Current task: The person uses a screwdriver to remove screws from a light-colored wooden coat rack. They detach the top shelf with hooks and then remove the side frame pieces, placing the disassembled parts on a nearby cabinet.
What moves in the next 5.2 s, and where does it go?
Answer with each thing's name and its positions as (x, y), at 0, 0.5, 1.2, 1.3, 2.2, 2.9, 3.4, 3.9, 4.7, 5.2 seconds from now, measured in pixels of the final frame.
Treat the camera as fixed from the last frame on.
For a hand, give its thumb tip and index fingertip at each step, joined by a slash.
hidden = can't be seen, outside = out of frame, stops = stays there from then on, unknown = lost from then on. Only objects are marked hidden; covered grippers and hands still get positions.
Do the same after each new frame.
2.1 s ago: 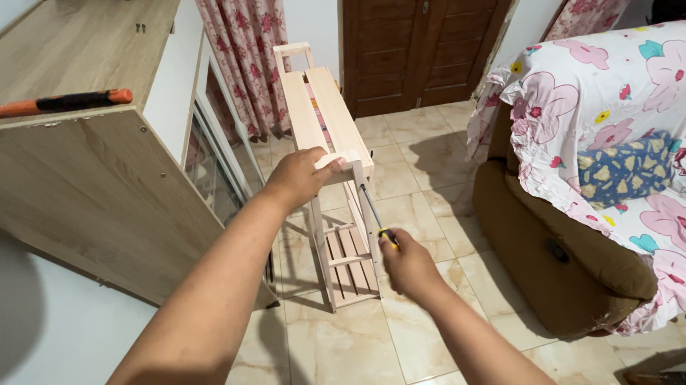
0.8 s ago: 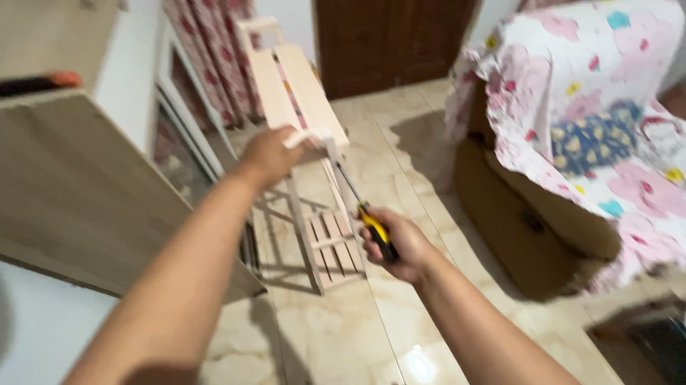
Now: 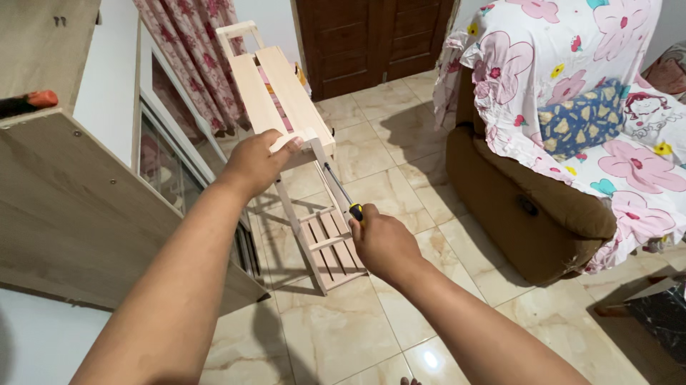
light wooden rack frame: (311, 195) (310, 197) (309, 198) (309, 199) (300, 197) (293, 194) stops
left hand: (300, 144)/(290, 145) (297, 145)/(286, 149) (297, 147)/(284, 148) (297, 148)/(284, 148) (294, 145)/(286, 144) (290, 144)/(287, 130) (290, 142)/(285, 129) (278, 165)/(276, 135) (275, 166)/(275, 138) (275, 179)/(253, 162)
right hand: (353, 222)/(364, 223) (354, 223)/(359, 217) (355, 222)/(356, 218) (362, 214)/(350, 220) (353, 222)/(353, 219) (348, 225)/(349, 224) (345, 229)/(348, 229) (352, 213)/(341, 220) (355, 225)/(344, 231) (357, 222)/(339, 230)

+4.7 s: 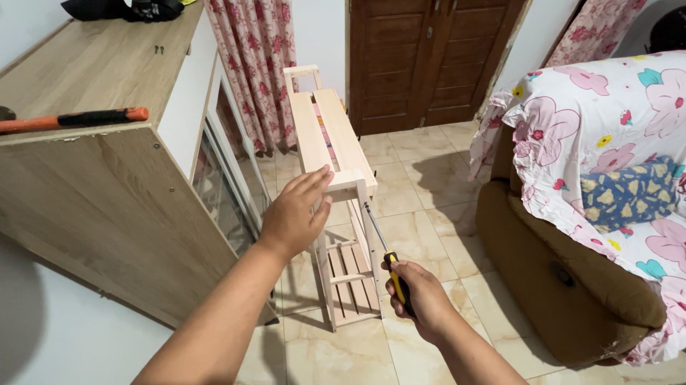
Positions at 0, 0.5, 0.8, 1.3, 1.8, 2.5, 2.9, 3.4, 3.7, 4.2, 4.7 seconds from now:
left hand: (327, 201)/(330, 175) (324, 213)/(304, 194) (325, 193)/(321, 177) (330, 199)/(336, 171) (327, 208)/(336, 170) (320, 178)/(316, 163) (314, 186)/(319, 189) (313, 189)/(319, 185) stops
right hand: (396, 265)/(384, 270) (399, 263)/(380, 268) (400, 262)/(381, 267) (395, 262)/(386, 269) (400, 256)/(380, 257) (400, 262)/(382, 270) (388, 271)/(391, 271) (381, 269)/(389, 274) (390, 261)/(377, 272) (388, 263)/(379, 269) (396, 259)/(378, 268)

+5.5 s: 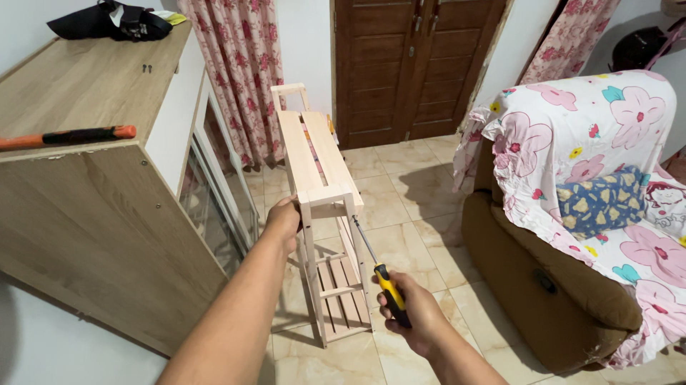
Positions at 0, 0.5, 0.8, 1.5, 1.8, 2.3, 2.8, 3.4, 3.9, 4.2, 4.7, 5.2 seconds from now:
yellow and black screwdriver: (382, 273) (384, 274) (401, 275) (368, 290) (364, 286) stops
light wooden shelf with black hooks: (316, 154) (316, 154) (325, 160) stops
left hand: (302, 199)/(307, 194) (304, 200)/(308, 195) (319, 202)/(323, 199) (324, 209)/(328, 203) stops
right hand: (389, 278)/(377, 283) (386, 280)/(382, 284) (404, 281)/(399, 286) (374, 299)/(367, 304) (371, 292)/(365, 302) (377, 290)/(360, 297) (365, 291)/(363, 297) (360, 293)/(366, 288) (357, 289)/(359, 285) (365, 287)/(346, 295) (357, 295)/(355, 290) (358, 295)/(358, 291)

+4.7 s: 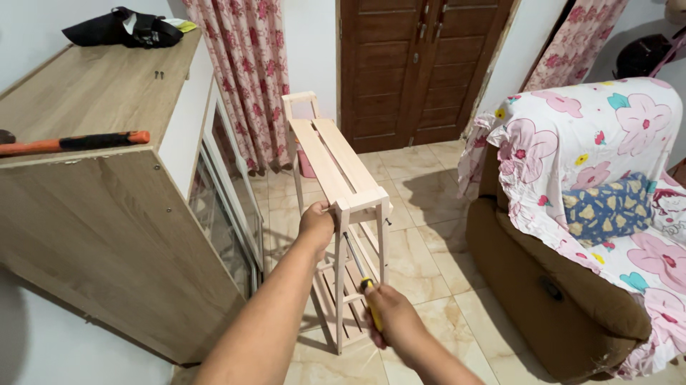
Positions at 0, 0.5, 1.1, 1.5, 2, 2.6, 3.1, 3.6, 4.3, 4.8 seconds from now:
light wooden shelf with black hooks: (337, 160) (335, 160) (335, 160) (330, 158) (331, 159) (329, 160) (331, 158) (328, 157) (325, 160) (322, 155)
left hand: (337, 211)/(338, 204) (336, 209)/(337, 205) (336, 209)/(338, 205) (333, 206)/(336, 201) (333, 208)/(335, 202) (331, 210)/(333, 204) (332, 205)/(335, 200) (327, 204)/(329, 199) stops
right hand: (368, 292)/(365, 288) (369, 292)/(368, 289) (371, 294)/(370, 293) (366, 291)/(363, 285) (367, 292)/(367, 284) (381, 286)/(362, 297) (381, 282)/(361, 290) (371, 280)/(358, 291) (366, 291)/(365, 288) (362, 293)/(364, 283)

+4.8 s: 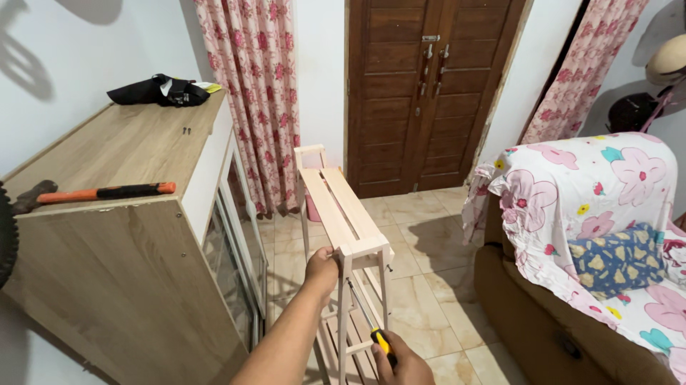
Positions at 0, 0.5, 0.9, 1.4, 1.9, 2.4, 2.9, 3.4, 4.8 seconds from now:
yellow and black screwdriver: (378, 336) (369, 344) (375, 342) (371, 348) (372, 347) (372, 346) (379, 346) (389, 344) (382, 354)
right hand: (378, 349)/(380, 338) (365, 354)/(371, 350) (382, 348)/(376, 348) (373, 351)/(372, 363) unknown

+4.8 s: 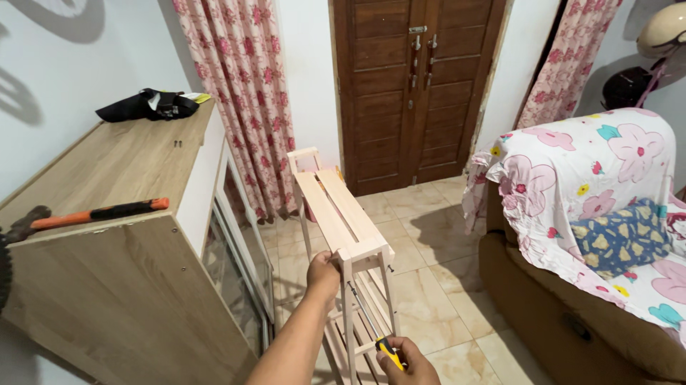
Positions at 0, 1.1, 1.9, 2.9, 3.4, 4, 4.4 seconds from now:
yellow and black screwdriver: (384, 345) (376, 346) (454, 238) (414, 200) (418, 197) (407, 188) (419, 160)
light wooden shelf with black hooks: (340, 211) (346, 200) (354, 196) (359, 195) (361, 190) (360, 166) (339, 160)
left hand: (341, 258)/(341, 254) (329, 203)/(333, 207) (324, 205)/(332, 209) (384, 217)/(327, 200) (360, 217)/(326, 198) (341, 205)/(310, 209) (288, 188)/(270, 190)
right hand: (381, 355)/(385, 345) (375, 355)/(379, 346) (440, 230)/(433, 249) (395, 195)/(389, 209) (397, 192)/(390, 206) (387, 194)/(393, 199) (399, 159)/(401, 161)

